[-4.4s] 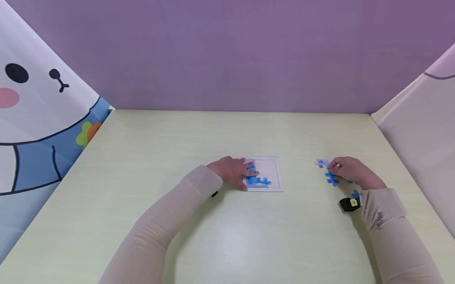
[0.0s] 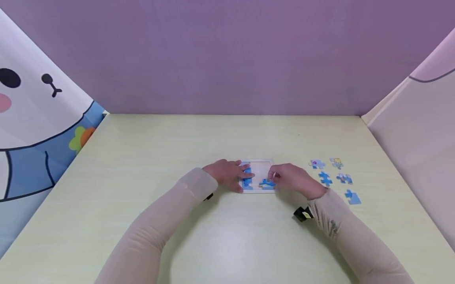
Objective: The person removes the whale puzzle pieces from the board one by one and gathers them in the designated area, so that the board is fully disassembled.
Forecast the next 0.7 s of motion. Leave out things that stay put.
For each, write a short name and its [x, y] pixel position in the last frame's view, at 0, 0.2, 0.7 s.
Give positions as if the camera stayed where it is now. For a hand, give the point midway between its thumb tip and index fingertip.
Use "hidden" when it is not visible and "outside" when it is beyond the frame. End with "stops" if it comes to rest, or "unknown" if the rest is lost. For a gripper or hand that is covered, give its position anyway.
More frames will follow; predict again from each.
blue and white edge puzzle piece: [267, 185] [271, 185] [283, 186]
right hand: [270, 181] [275, 180] [285, 182]

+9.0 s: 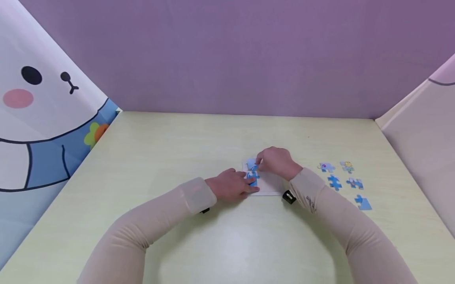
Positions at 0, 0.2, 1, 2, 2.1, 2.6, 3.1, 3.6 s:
pale blue corner puzzle piece: [252, 165] [256, 164] [288, 161] [308, 162] [308, 161] [306, 165] stops
left hand: [252, 194] [252, 193] [254, 186] stops
right hand: [257, 167] [261, 166] [291, 165] [313, 166] [313, 166] [311, 168] [312, 170] [302, 168]

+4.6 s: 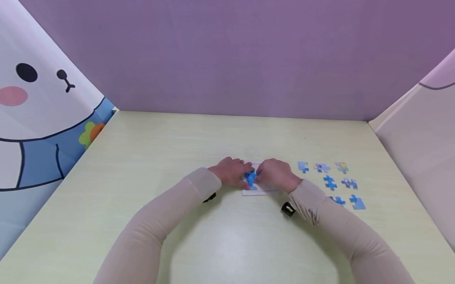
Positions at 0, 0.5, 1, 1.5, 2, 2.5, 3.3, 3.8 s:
blue puzzle piece with whale detail: [251, 177] [251, 176] [252, 176] [254, 177] [256, 174] [268, 174] [282, 173] [293, 174]
right hand: [255, 179] [257, 179] [258, 180] [259, 180] [262, 178] [274, 177] [288, 175] [297, 176]

